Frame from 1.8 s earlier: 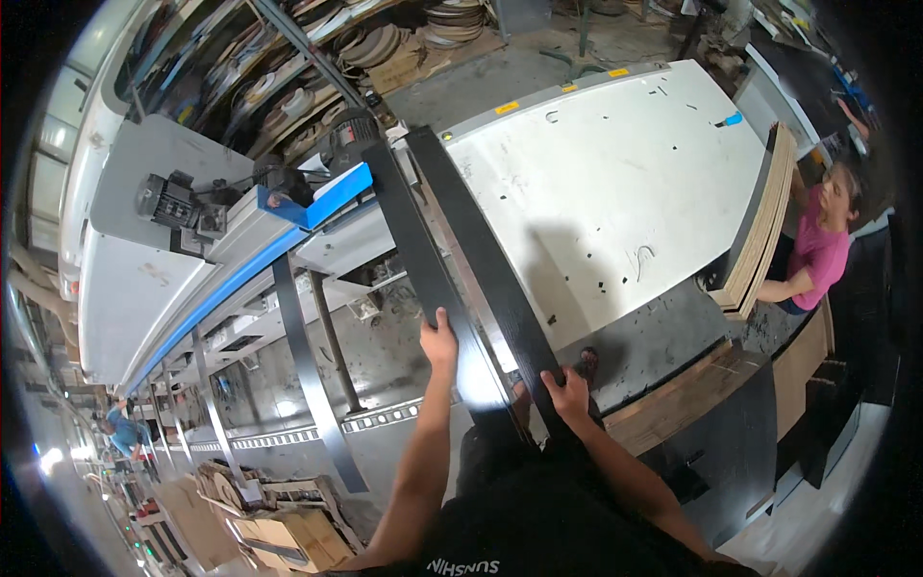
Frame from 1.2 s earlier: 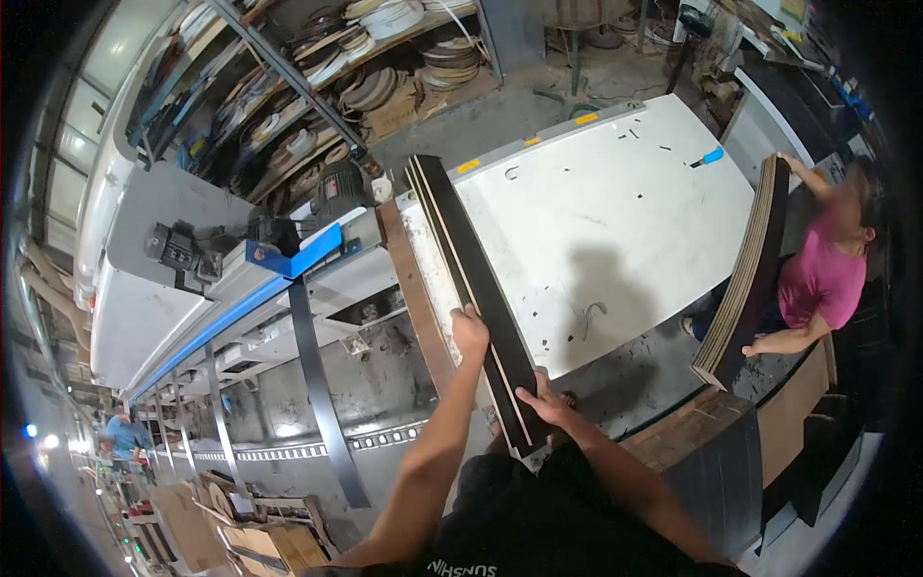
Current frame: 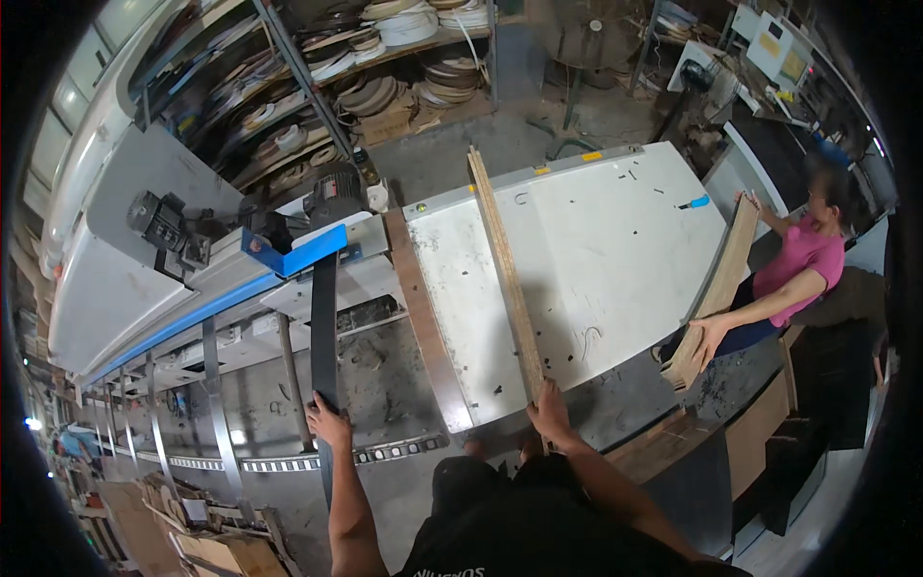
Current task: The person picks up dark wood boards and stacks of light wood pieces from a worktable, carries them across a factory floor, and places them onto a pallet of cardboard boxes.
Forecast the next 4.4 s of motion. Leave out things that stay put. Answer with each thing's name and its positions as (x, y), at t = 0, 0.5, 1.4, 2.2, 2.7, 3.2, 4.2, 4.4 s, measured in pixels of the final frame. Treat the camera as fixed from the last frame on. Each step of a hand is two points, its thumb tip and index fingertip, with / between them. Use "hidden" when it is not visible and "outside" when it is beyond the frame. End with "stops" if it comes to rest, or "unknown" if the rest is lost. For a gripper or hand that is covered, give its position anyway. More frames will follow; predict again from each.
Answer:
long dark wood board: (325, 368) (414, 336) hidden hidden hidden hidden hidden hidden
long dark wood board: (218, 411) (218, 411) (218, 411) (218, 411) (218, 411) (218, 411) (335, 367) (396, 347)
left hand: (346, 413)/(311, 391) (419, 379)/(400, 353) (530, 337)/(523, 317) outside outside outside (357, 411)/(325, 389) (408, 389)/(382, 367)

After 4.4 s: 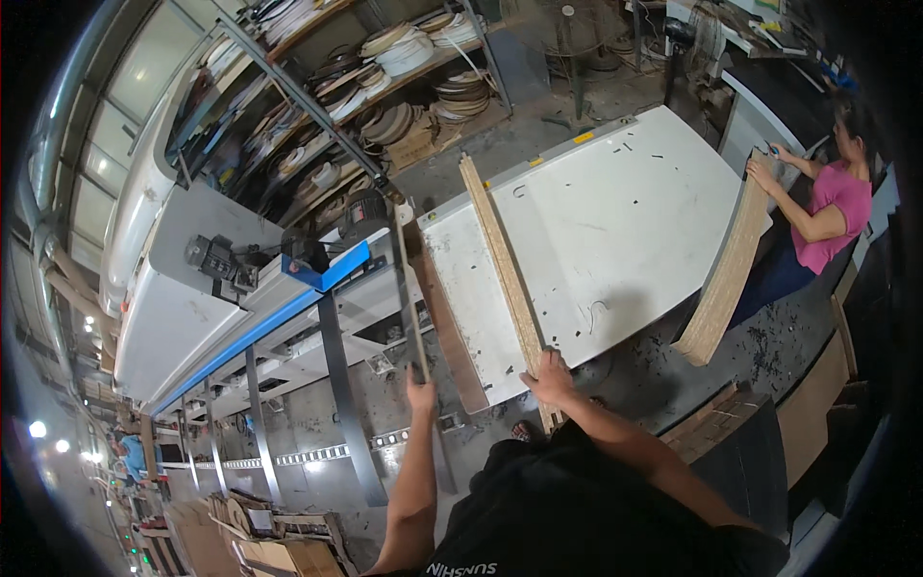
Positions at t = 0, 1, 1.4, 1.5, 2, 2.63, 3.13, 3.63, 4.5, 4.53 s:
stack of dark boards with light wood edges: (509, 286) (521, 272) (509, 281) (513, 280) (505, 287) (503, 293) (489, 294) (497, 291) (500, 286) (510, 282)
long dark wood board: (342, 397) (342, 397) (323, 417) (322, 417) (380, 358) hidden hidden hidden hidden hidden
long dark wood board: (258, 426) (258, 426) (258, 426) (258, 426) (258, 426) (258, 426) (344, 358) (422, 316) hidden hidden
left hand: (429, 380)/(405, 363) (403, 390)/(366, 386) (388, 425)/(353, 412) (391, 421)/(359, 407) (443, 367)/(425, 354) (505, 325)/(499, 316) (367, 426)/(334, 409) (431, 364)/(421, 343) (507, 370)/(511, 368) (511, 380)/(516, 376)
right hand: (521, 377)/(542, 355) (533, 379)/(556, 343) (540, 371)/(553, 335) (540, 371)/(553, 334) (532, 372)/(554, 343) (521, 373)/(545, 354) (508, 386)/(533, 350) (513, 379)/(538, 354) (523, 377)/(538, 353) (525, 376)/(539, 352)

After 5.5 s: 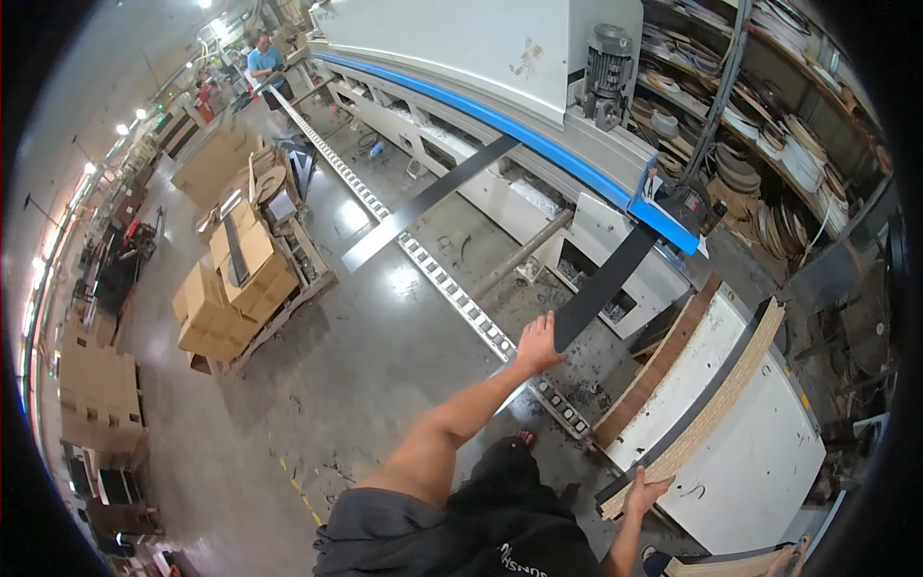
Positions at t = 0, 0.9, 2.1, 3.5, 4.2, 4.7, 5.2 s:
stack of dark boards with light wood edges: (710, 411) (697, 410) (680, 427) (693, 399) (705, 405) (721, 381) (721, 381)
long dark wood board: (584, 306) (785, 451) hidden hidden hidden hidden hidden
long dark wood board: hidden hidden (776, 525) (776, 525) (784, 520) (769, 538) (760, 552)
left hand: (566, 356)/(549, 312) (664, 421)/(660, 400) (616, 436)/(612, 428) (705, 425)/(696, 372) (714, 439)/(717, 396) (694, 512)/(693, 506) (626, 533)/(628, 517)
right hand: (641, 469)/(675, 476) (627, 465)/(658, 471) (617, 516)/(617, 489) (618, 500)/(610, 493) (692, 501)/(710, 519) (661, 522)/(673, 528) (754, 517)/(749, 487)

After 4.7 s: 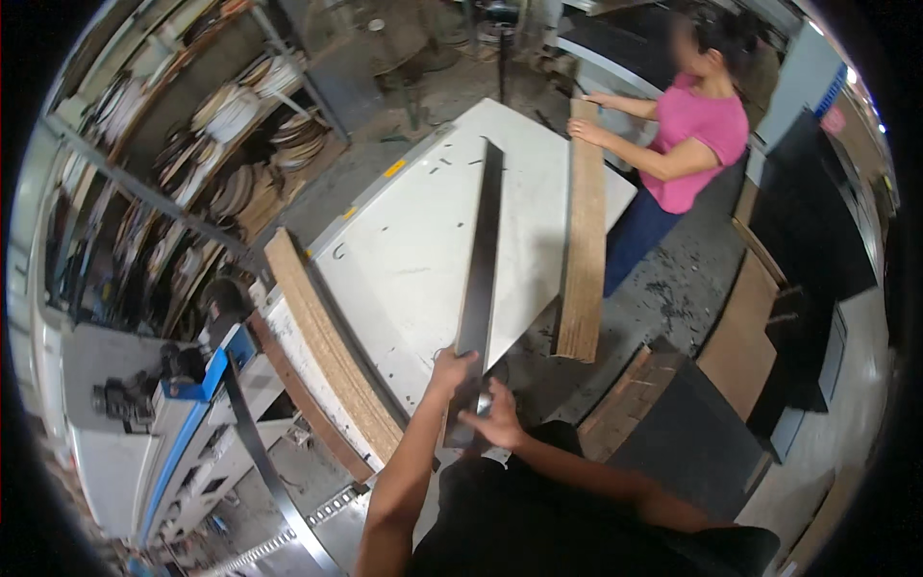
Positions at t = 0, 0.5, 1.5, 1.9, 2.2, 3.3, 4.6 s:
long dark wood board: (480, 288) (377, 446) outside outside hidden outside hidden
left hand: (475, 351)/(472, 347) (425, 497)/(416, 486) outside outside outside outside outside
right hand: (461, 417)/(490, 378) (458, 305)/(425, 308) (180, 536)/(180, 528) outside outside outside outside

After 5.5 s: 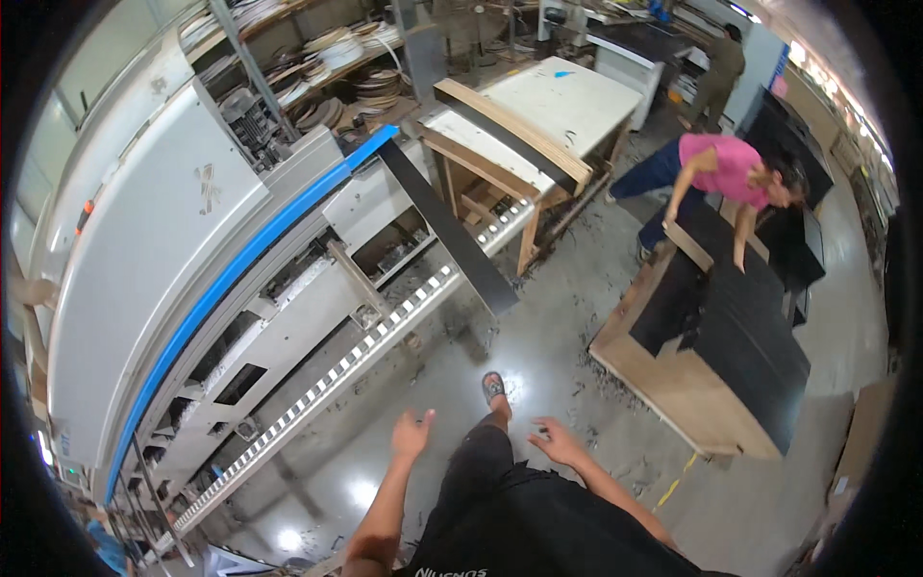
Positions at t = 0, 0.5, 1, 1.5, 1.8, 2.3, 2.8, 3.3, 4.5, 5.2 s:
stack of dark boards with light wood edges: (516, 133) (516, 133) (516, 133) (510, 113) (510, 116) (505, 110) (500, 129) (502, 136) (619, 80) (620, 100)
long dark wood board: (447, 228) (444, 211) (482, 131) (498, 110) hidden hidden hidden hidden hidden hidden
left hand: (430, 413)/(411, 408) (487, 277)/(478, 290) (505, 199)/(497, 214) (529, 178)/(520, 183) (540, 177)/(532, 186) (513, 136)/(479, 147) (487, 116)/(448, 112) (480, 114)/(451, 108) (616, 87)/(596, 75) (582, 145)/(574, 152)
right hand: (526, 437)/(533, 421) (606, 353)/(609, 350) (595, 193)/(598, 191) (559, 184)/(570, 175) (558, 187)/(572, 171) (563, 200)/(575, 169) (574, 208)/(560, 225) (575, 201)/(560, 213) (632, 146)/(610, 147) (635, 136)/(625, 139)

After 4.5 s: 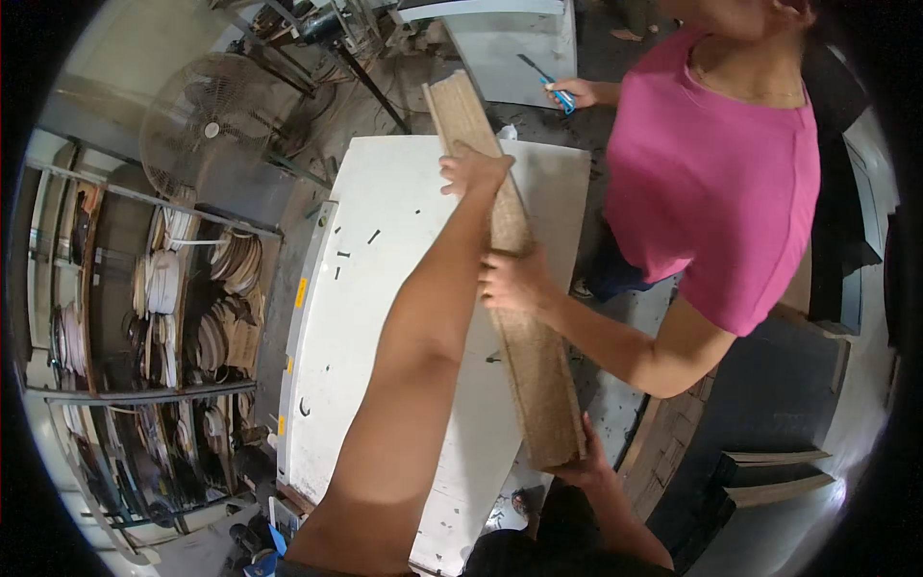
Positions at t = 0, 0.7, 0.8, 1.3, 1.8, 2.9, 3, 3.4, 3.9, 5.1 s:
stack of dark boards with light wood edges: (512, 274) (538, 273) (536, 254) (536, 254) (536, 254) (536, 254) (536, 254) (536, 254) hidden hidden
left hand: (513, 163)/(453, 148) (478, 535)/(473, 525) (459, 550)/(455, 541) outside outside outside outside outside outside outside
right hand: (591, 413)/(545, 419) (598, 276)/(577, 276) (559, 208)/(538, 203) (532, 450)/(532, 439) outside outside outside outside outside outside

